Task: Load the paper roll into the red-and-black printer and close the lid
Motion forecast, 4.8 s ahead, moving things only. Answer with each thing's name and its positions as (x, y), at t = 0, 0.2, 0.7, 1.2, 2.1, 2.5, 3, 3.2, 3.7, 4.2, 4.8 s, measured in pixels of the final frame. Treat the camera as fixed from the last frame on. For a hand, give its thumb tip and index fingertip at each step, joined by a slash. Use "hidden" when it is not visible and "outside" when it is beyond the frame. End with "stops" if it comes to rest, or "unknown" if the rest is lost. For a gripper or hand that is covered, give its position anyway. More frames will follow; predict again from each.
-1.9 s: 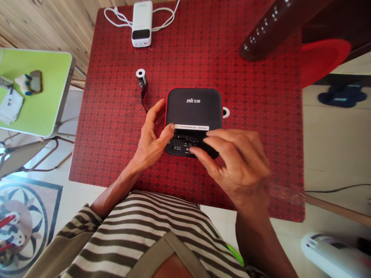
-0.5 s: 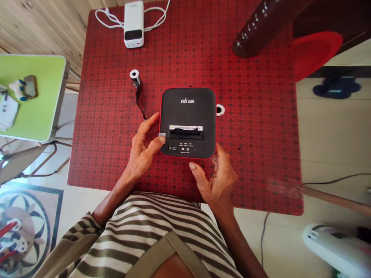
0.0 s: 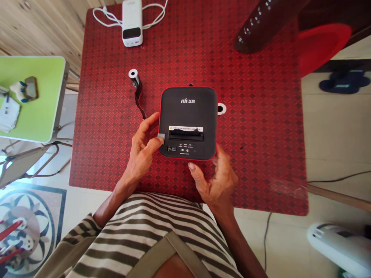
red-and-black printer: (188, 123) (188, 123) (188, 118) (187, 117) (188, 117) (187, 116) (187, 116) (188, 116) (188, 114) (185, 117) (186, 118)
black paper roll with white ends: hidden hidden (183, 122) (179, 122) (249, 131) (217, 132) stops
black paper roll with white ends: (221, 109) (221, 109) (221, 109) (221, 109) (221, 109) (221, 109) (221, 110) (226, 106) (198, 123) (178, 118) (180, 117)
right hand: (188, 163)/(210, 141) (187, 162)/(209, 140) (211, 148)/(219, 123) (179, 111)/(172, 118) (226, 135)/(234, 124) (208, 139)/(206, 126) (206, 119)/(209, 107) (207, 112)/(213, 107) (205, 133)/(190, 121) (186, 118)/(182, 125) (181, 113)/(174, 121)

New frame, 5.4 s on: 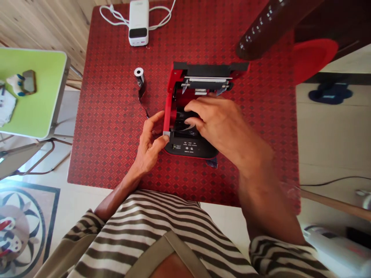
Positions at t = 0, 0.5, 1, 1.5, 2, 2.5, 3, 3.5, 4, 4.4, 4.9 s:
black paper roll with white ends: (185, 117) (186, 119) (189, 117) (189, 125) hidden hidden hidden hidden hidden (186, 117) (186, 114)
left hand: (167, 137)/(165, 113) (167, 136)/(165, 113) (170, 63)/(175, 74) (186, 73)/(167, 92) (177, 114)/(166, 101) (178, 120)/(167, 104) (177, 122)/(168, 107) (170, 134)/(165, 115) (168, 132)/(163, 115) (169, 134)/(164, 115) (170, 136)/(164, 117)
right hand: (187, 115)/(181, 121) (194, 130)/(178, 140) (201, 145)/(191, 148) (200, 144)/(189, 146) (201, 142)/(192, 143) (197, 145)/(207, 120) (193, 150)/(210, 123) (198, 159)/(227, 136) (197, 157)/(228, 134) (212, 156)/(233, 132) (191, 118)/(179, 118)

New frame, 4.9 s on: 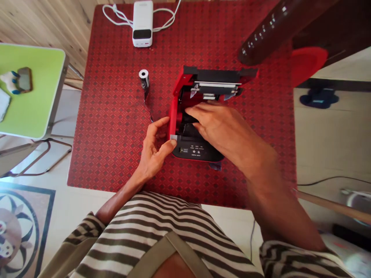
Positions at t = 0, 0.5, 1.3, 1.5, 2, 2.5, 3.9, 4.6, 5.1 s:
black paper roll with white ends: (228, 137) (228, 137) (228, 137) (228, 137) (228, 137) (228, 137) (279, 137) (193, 121) (191, 120)
black paper roll with white ends: (190, 117) (193, 119) (276, 119) (287, 121) (266, 93) (230, 104) (228, 101) stops
right hand: (195, 121)/(182, 121) (195, 121)/(185, 120) (254, 118)/(249, 115) (250, 119)/(265, 117) (243, 96)/(256, 91) (211, 111)/(221, 103) (251, 146)/(262, 126) (197, 122)/(188, 123) (192, 121)/(184, 121)

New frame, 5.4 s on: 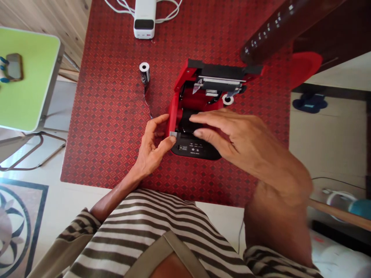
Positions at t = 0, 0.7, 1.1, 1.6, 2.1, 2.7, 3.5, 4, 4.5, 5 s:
left hand: (175, 135)/(170, 117) (191, 36)/(184, 77) (180, 117)/(169, 97) (181, 121)/(173, 101) (183, 121)/(174, 102) (173, 135)/(170, 113) (177, 131)/(169, 113) stops
right hand: (197, 124)/(183, 123) (201, 131)/(190, 137) (203, 140)/(186, 140) (201, 141)/(188, 133) (204, 144)/(207, 123) (213, 161)/(229, 139) (206, 161)/(215, 140) (203, 159)/(214, 139) (198, 118)/(188, 119) (184, 118)/(180, 117)

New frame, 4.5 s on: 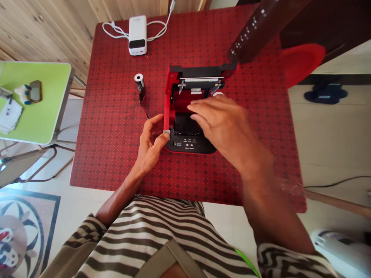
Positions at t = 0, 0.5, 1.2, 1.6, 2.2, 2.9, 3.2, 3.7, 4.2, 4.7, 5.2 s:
black paper roll with white ends: (185, 122) (183, 117) (244, 121) (217, 129) stops
black paper roll with white ends: (219, 95) (219, 95) (219, 95) (219, 95) (221, 96) (262, 102) (197, 113) (182, 117) (183, 121) (180, 119) (186, 120)
left hand: (169, 132)/(165, 117) (168, 131)/(164, 118) (167, 133)/(163, 118) (165, 134)/(163, 117) (167, 134)/(164, 117) (168, 133)/(164, 118) (170, 135)/(166, 119) (171, 135)/(167, 119) (171, 134)/(167, 119) (170, 134)/(166, 119) (162, 46)/(165, 75)
right hand: (192, 117)/(183, 119) (181, 120)/(177, 119) (231, 128)/(236, 117) (213, 141)/(210, 128) (204, 103)/(211, 100) (235, 121)/(231, 109) (198, 129)/(197, 116) (196, 119)/(186, 123) (186, 118)/(186, 127) (193, 127)/(175, 127) (194, 136)/(178, 135)

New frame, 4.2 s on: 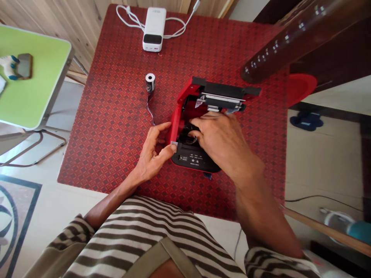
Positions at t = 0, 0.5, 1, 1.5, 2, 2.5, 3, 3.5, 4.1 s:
black paper roll with white ends: (190, 131) (194, 135) (199, 136) hidden hidden hidden hidden (203, 138) (203, 138)
left hand: (176, 144)/(172, 126) (176, 143)/(172, 126) (190, 51)/(181, 80) (183, 130)/(173, 109) (182, 130)/(174, 112) (178, 134)/(173, 115) (175, 143)/(170, 122) (172, 144)/(170, 123) (176, 145)/(170, 124)
right hand: (191, 127)/(189, 135) (201, 141)/(182, 138) (200, 150)/(184, 146) (199, 155)/(189, 149) (207, 158)/(218, 136) (209, 161)/(220, 139) (210, 173)/(210, 166) (211, 172)/(210, 165) (227, 140)/(213, 128)

